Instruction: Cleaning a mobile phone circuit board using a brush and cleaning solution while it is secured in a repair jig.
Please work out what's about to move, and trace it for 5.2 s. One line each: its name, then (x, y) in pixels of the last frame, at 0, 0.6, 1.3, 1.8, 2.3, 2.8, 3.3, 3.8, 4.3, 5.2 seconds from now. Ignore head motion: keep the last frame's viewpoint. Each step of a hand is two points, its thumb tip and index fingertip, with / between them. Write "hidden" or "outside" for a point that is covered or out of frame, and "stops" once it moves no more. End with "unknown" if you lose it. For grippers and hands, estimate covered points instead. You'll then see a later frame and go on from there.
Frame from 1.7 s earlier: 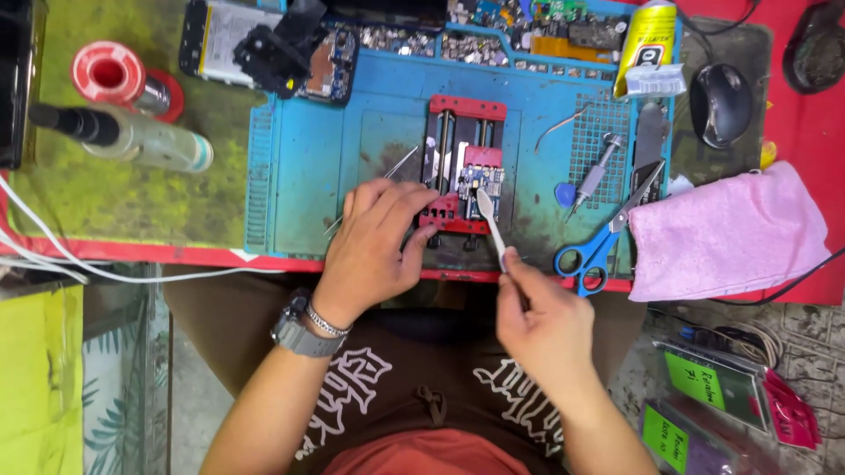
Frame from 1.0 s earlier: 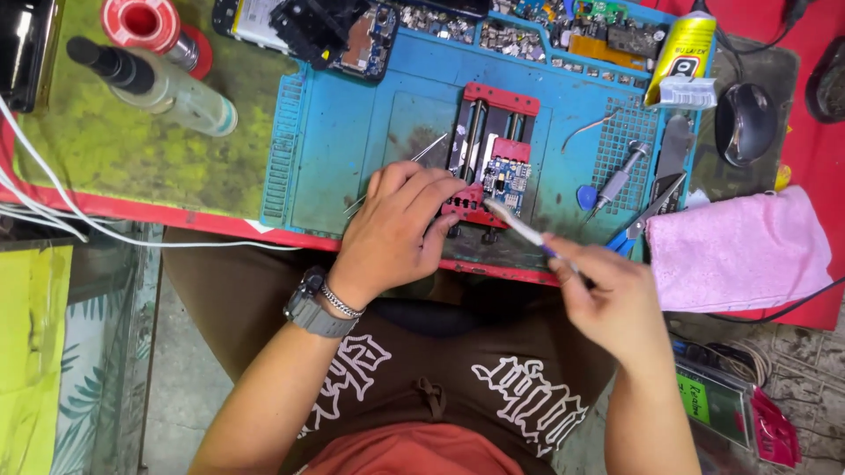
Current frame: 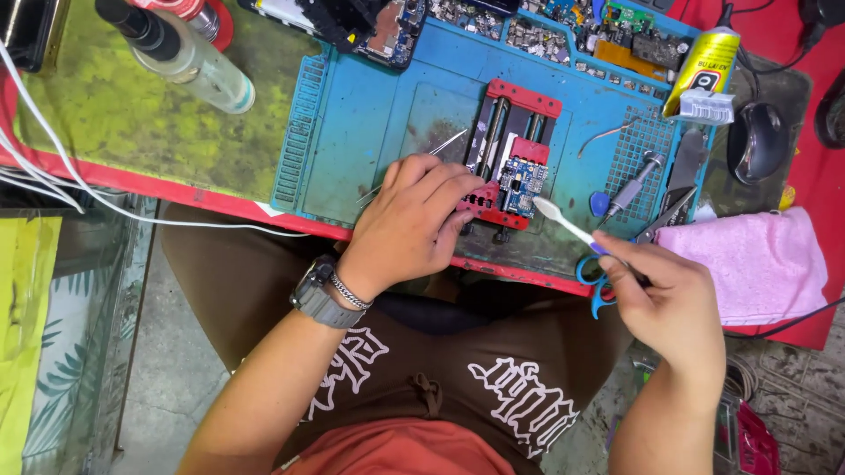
white and purple toothbrush: (588, 239) (586, 241) (560, 234) (558, 229) (552, 229) (514, 234) (507, 229) (506, 231) (495, 230) (502, 226)
right hand: (608, 261)/(600, 236) (606, 261)/(598, 237) (595, 257)/(570, 229) (594, 256)/(569, 233) (571, 257)/(556, 240) (515, 273)/(519, 246) (499, 271)/(513, 240) (496, 277)/(511, 242) (487, 278)/(500, 241) (489, 268)/(503, 238)

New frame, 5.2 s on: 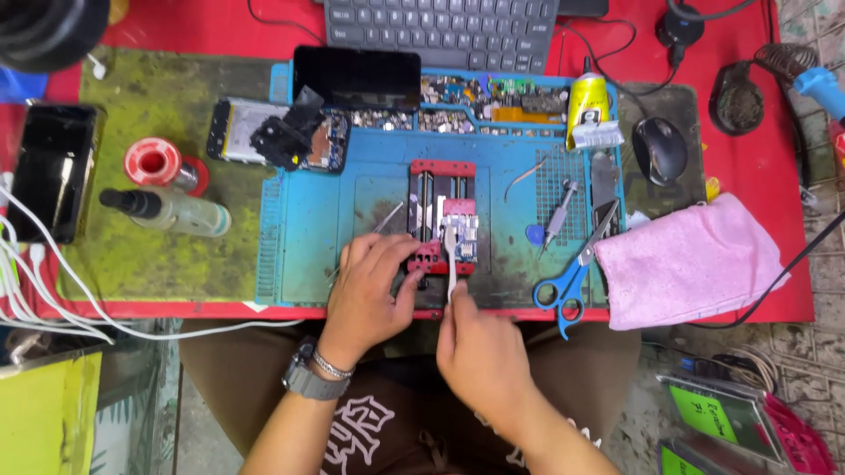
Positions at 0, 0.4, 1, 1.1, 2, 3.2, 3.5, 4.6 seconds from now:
white and purple toothbrush: (453, 274) (456, 275) (438, 288) (454, 273) (457, 268) (454, 283) (452, 278) (460, 259)
right hand: (449, 314)/(458, 285) (455, 307)/(460, 286) (442, 321)/(436, 301) (451, 304)/(456, 283) (457, 295)/(458, 279) (452, 314)/(456, 296) (448, 316)/(456, 294) (458, 287)/(462, 270)

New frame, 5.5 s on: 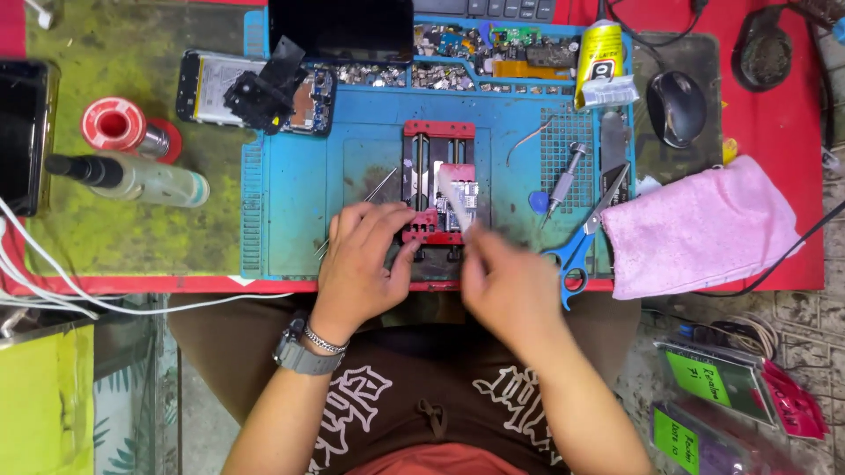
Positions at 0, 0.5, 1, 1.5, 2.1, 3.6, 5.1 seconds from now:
white and purple toothbrush: (466, 227) (477, 217) (476, 239) (480, 250) (515, 234) (485, 236) (473, 236)
right hand: (468, 254)/(467, 233) (479, 250)/(477, 231) (478, 273)/(477, 250) (482, 284)/(483, 261) (540, 248)/(521, 236) (487, 267)/(490, 244) (474, 266)/(477, 254)

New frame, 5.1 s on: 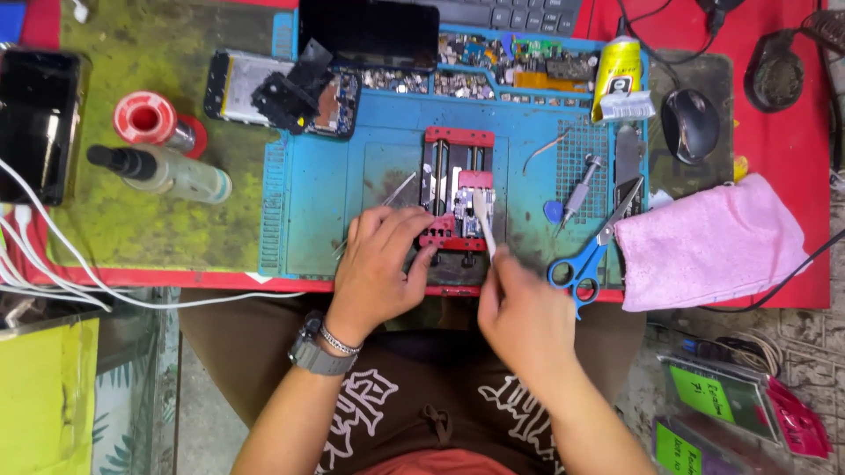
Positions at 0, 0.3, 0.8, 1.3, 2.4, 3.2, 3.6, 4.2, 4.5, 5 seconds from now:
white and purple toothbrush: (490, 243) (495, 235) (508, 226) (498, 222) (492, 244) (478, 254) (478, 256) (476, 231) (480, 250) (492, 257)
right hand: (490, 272)/(492, 260) (494, 267)/(495, 252) (501, 252)/(507, 243) (497, 250)/(496, 235) (495, 274)/(500, 247) (486, 287)/(487, 262) (480, 291)/(480, 272) (479, 259)/(480, 245) (481, 278)/(481, 262) (497, 291)/(500, 265)

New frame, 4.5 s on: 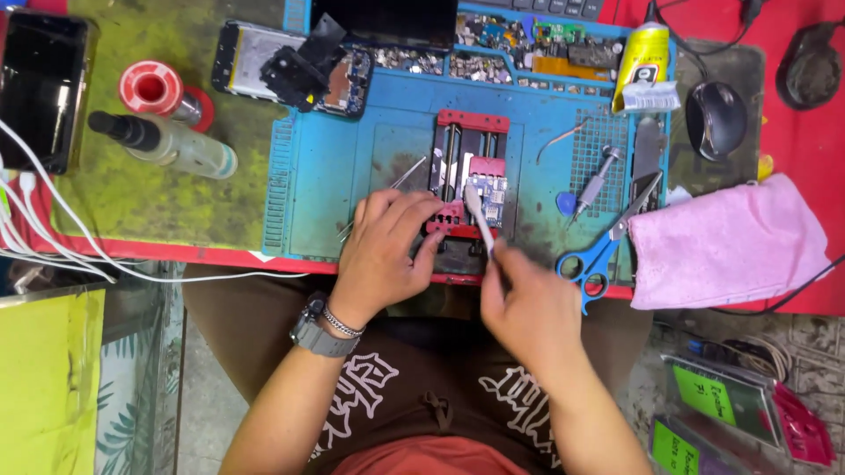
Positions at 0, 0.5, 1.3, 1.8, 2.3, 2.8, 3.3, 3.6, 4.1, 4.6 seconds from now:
white and purple toothbrush: (487, 237) (500, 246) (510, 248) (509, 249) (510, 231) (498, 244) (502, 244) (506, 246) (498, 261) (487, 255)
right hand: (487, 267)/(488, 250) (503, 280)/(507, 254) (522, 278)/(521, 257) (511, 285)/(511, 284) (513, 262)/(517, 253) (502, 279)/(503, 261) (499, 275)/(506, 264) (503, 276)/(511, 262) (499, 293)/(503, 280) (484, 292)/(489, 278)

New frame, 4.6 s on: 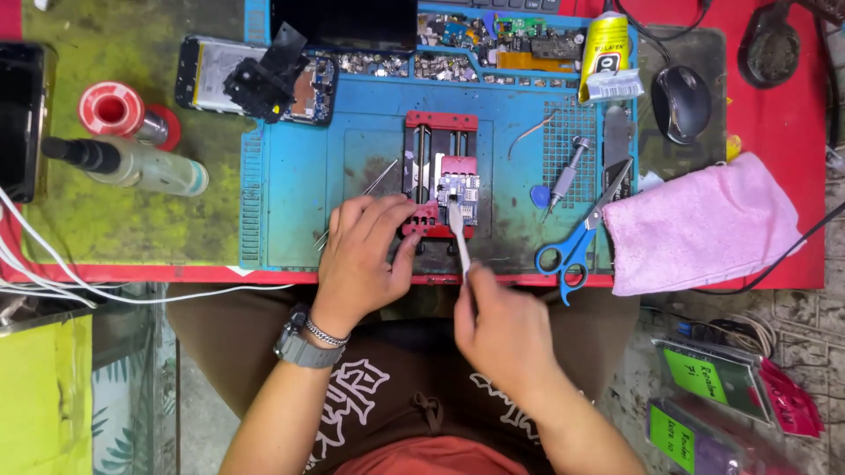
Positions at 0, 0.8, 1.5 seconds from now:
white and purple toothbrush: (463, 255) (525, 273) (578, 358)
left hand: (416, 234)/(417, 206) (410, 320)/(413, 301) (399, 257)/(388, 226)
right hand: (463, 291)/(467, 277) (533, 309)/(527, 293) (577, 391)/(575, 372)

